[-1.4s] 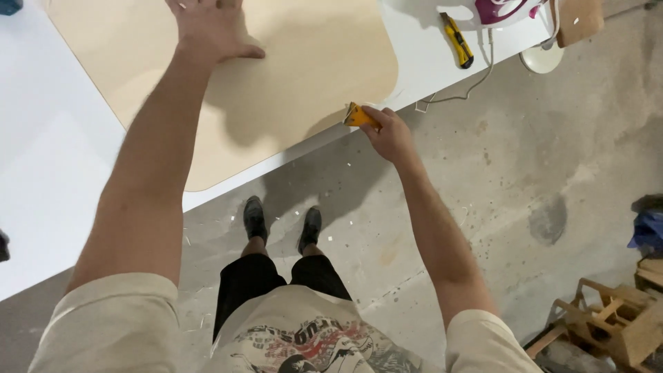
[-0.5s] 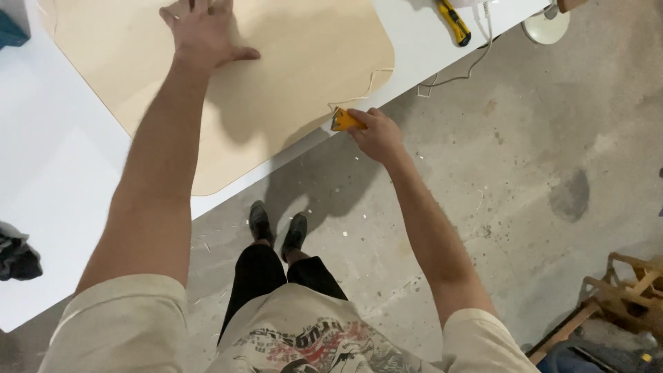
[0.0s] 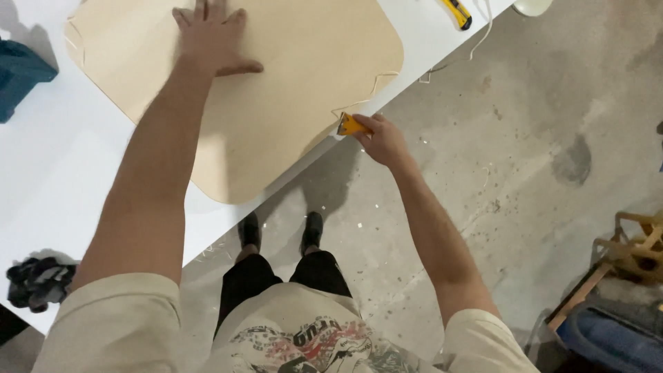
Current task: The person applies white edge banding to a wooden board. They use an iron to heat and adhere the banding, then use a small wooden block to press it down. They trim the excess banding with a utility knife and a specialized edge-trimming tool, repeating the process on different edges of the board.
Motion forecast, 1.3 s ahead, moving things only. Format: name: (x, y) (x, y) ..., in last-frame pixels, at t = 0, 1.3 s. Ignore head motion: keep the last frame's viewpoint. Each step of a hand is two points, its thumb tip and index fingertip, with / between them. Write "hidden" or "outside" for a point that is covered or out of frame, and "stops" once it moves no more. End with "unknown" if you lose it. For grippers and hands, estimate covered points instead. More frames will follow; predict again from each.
yellow scraper-style trimming tool: (351, 125) (321, 148)
right hand: (358, 130)/(355, 114) (326, 153)/(324, 138)

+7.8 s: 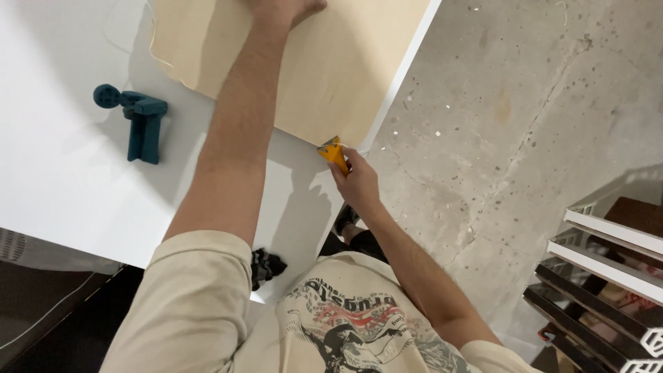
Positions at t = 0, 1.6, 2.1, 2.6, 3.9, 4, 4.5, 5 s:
yellow scraper-style trimming tool: (335, 154) (292, 140) (279, 133) (266, 132) (239, 122) (232, 117) (230, 112) (215, 107)
right hand: (330, 163)/(342, 148) (287, 149)/(300, 142) (274, 143)/(289, 134) (262, 143)/(276, 137) (234, 129)/(251, 129) (225, 123)/(241, 125) (221, 116)/(239, 115) (206, 112)/(223, 111)

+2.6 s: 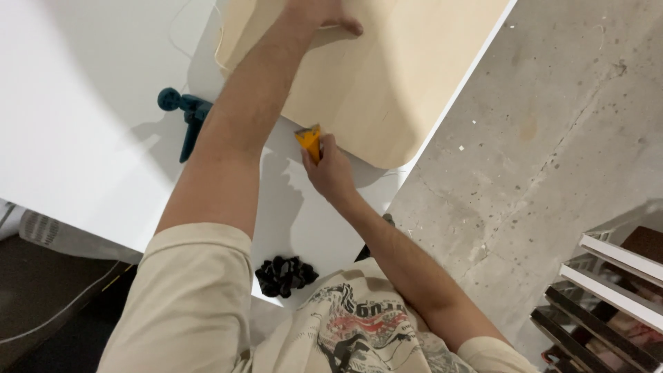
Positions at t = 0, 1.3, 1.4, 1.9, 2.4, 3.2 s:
yellow scraper-style trimming tool: (310, 142) (285, 131) (281, 126) (277, 120) (265, 115) (371, 198)
right hand: (304, 153)/(319, 148) (280, 137)/(295, 138) (274, 132)/(289, 135) (268, 123)/(286, 124) (256, 119)/(272, 120) (368, 210)/(375, 189)

